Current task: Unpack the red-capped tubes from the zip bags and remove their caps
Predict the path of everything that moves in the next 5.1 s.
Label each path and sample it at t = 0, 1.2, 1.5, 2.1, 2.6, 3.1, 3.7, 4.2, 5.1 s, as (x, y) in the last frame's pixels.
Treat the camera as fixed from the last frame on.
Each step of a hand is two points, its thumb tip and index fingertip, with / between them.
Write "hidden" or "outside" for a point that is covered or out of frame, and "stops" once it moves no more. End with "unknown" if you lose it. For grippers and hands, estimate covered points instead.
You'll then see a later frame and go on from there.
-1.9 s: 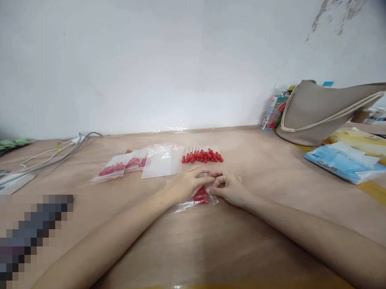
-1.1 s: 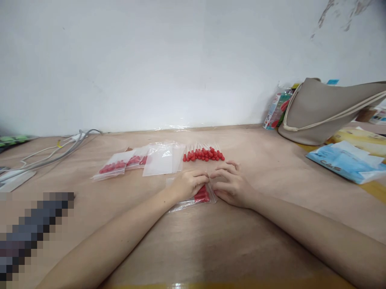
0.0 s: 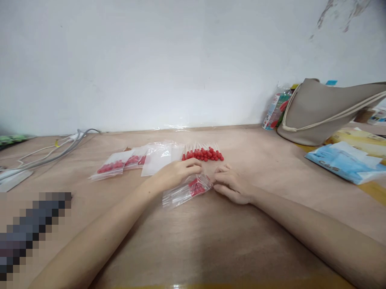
clear zip bag: (188, 191) (196, 192) stops
bunch of red-capped tubes: hidden (201, 185) (209, 179) (209, 179) (217, 182) (231, 166) (224, 148) (226, 155) (224, 154)
left hand: (193, 171)/(202, 175) (194, 199)/(197, 181) (194, 199)/(196, 183) (194, 198)/(197, 184) (194, 198)/(197, 185) (193, 198)/(197, 185) (194, 198)/(197, 185) (194, 199)/(197, 185) (194, 201)/(197, 182)
right hand: (215, 187)/(212, 190) (205, 188)/(201, 186) (218, 177)/(215, 176) (222, 189)/(217, 173) (225, 190)/(221, 179) (241, 164)/(236, 161) (228, 151)/(223, 148) (228, 151)/(227, 151) (207, 200)/(205, 192)

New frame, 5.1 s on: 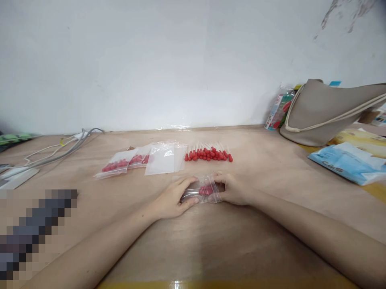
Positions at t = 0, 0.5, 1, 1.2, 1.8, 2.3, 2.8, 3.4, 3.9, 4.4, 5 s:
clear zip bag: (200, 190) (203, 189) (202, 188) (197, 194) (196, 195) (193, 196) (172, 167) (171, 154) (167, 154) (184, 157) (196, 161)
clear zip bag: (139, 157) (139, 157) (139, 157) (139, 157) (139, 157) (139, 157) (139, 157) (139, 157) (142, 154) (176, 152) (226, 203)
bunch of red-capped tubes: (201, 190) (218, 175) (246, 146) (239, 139) (227, 152) (228, 152) (228, 152) (228, 152) (228, 152) hidden hidden
left hand: (197, 200)/(200, 181) (198, 205)/(205, 184) (200, 204)/(205, 188) (198, 194)/(199, 184) (189, 184)/(186, 174) (188, 187)/(185, 186) (166, 159)/(163, 154) (168, 151)/(170, 149) (146, 155)/(143, 154) (162, 151)/(162, 151) (207, 205)/(209, 196)
right hand: (210, 199)/(208, 191) (227, 179)/(225, 169) (254, 139)/(252, 137) (244, 141)/(242, 136) (226, 160)/(226, 146) (220, 181)/(215, 170) (216, 210)/(203, 192) (215, 210)/(203, 192) (215, 209)/(203, 192) (215, 185)/(209, 173) (221, 193)/(213, 177)

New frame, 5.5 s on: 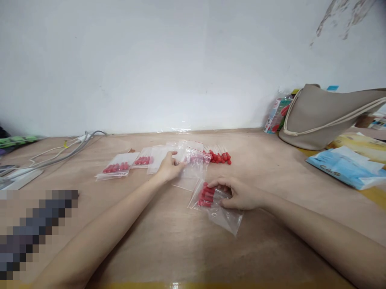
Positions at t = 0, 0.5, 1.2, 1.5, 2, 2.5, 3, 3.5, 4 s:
clear zip bag: (191, 166) (166, 157) stops
clear zip bag: (216, 206) (219, 190) (211, 189) (212, 197) (208, 195) (211, 200) (211, 194) (211, 188) (211, 187)
left hand: (186, 163)/(177, 153) (164, 156)/(160, 148) (206, 187)/(198, 194) (205, 188)/(200, 193) (203, 191)/(196, 194) (194, 185)/(191, 191) (190, 187)/(193, 185) (199, 186)/(203, 182) (209, 195)/(204, 184)
right hand: (222, 203)/(208, 188) (226, 184)/(210, 183) (212, 193)/(206, 181) (203, 182)/(195, 184) (204, 189)/(202, 192) (206, 189)/(201, 192) (214, 196)/(209, 184) (217, 193)/(212, 180) (216, 189)/(213, 178)

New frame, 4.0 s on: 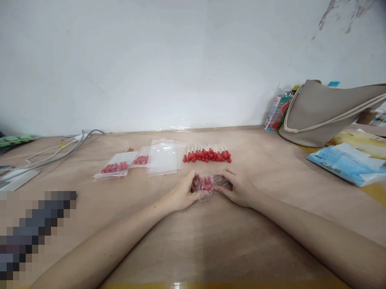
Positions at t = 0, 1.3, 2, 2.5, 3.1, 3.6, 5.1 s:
clear zip bag: (211, 186) (206, 183) (206, 183) (210, 186) (208, 188) (207, 188) (203, 186)
bunch of red-capped tubes: (207, 185) (170, 143) (185, 154) (185, 154) (185, 154) (185, 154) hidden
bunch of red-capped tubes: hidden (208, 184) (208, 184) (208, 185) (202, 186) (198, 185) (179, 155)
left hand: (210, 194)/(204, 183) (168, 146)/(170, 144) (184, 165)/(186, 165) (208, 197)/(210, 179) (198, 189)/(197, 186) (197, 185)/(194, 186) (178, 160)/(180, 152)

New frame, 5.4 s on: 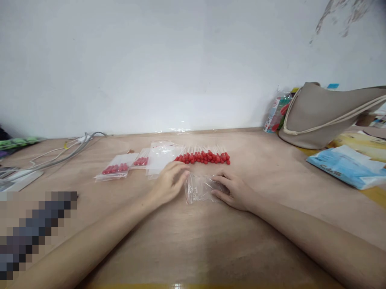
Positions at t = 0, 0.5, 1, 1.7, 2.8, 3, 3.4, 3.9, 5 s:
clear zip bag: (202, 189) (200, 189) (199, 190) (188, 203) (158, 161) stops
clear zip bag: (141, 159) (141, 159) (141, 159) (141, 159) (139, 158) (139, 158) (150, 145) (206, 200) (206, 202)
left hand: (187, 172)/(191, 168) (194, 193)/(186, 196) (190, 195)/(194, 175) (187, 197)/(181, 197) (140, 159)/(134, 164) (136, 159)/(132, 163) (140, 144)/(140, 145) (196, 183)/(191, 180) (203, 199)/(195, 198)
right hand: (215, 192)/(210, 180) (214, 196)/(205, 182) (213, 200)/(205, 181) (215, 199)/(204, 185) (215, 198)/(207, 186) (215, 198)/(207, 186) (216, 192)/(209, 176) (214, 202)/(204, 184) (199, 191)/(195, 194)

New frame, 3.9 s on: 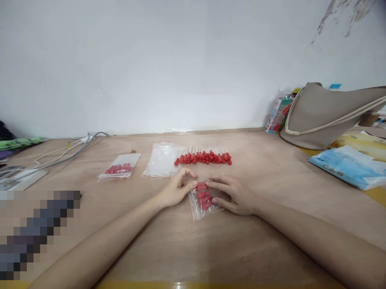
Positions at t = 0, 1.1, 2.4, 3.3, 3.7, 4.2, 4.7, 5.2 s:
clear zip bag: (208, 200) (208, 201) (213, 207) (214, 196) (211, 192) (210, 193) (209, 192) (205, 190)
bunch of red-capped tubes: hidden hidden hidden hidden hidden (208, 191) (202, 189) (188, 186)
left hand: (197, 183)/(193, 180) (205, 199)/(196, 198) (196, 192)/(204, 189) (197, 188)/(200, 190) (206, 201)/(209, 183) (206, 199)/(211, 185) (197, 192)/(205, 188) (184, 190)/(190, 182)
right hand: (216, 202)/(206, 184) (200, 191)/(197, 194) (203, 197)/(203, 198) (220, 208)/(215, 186) (219, 197)/(213, 183) stops

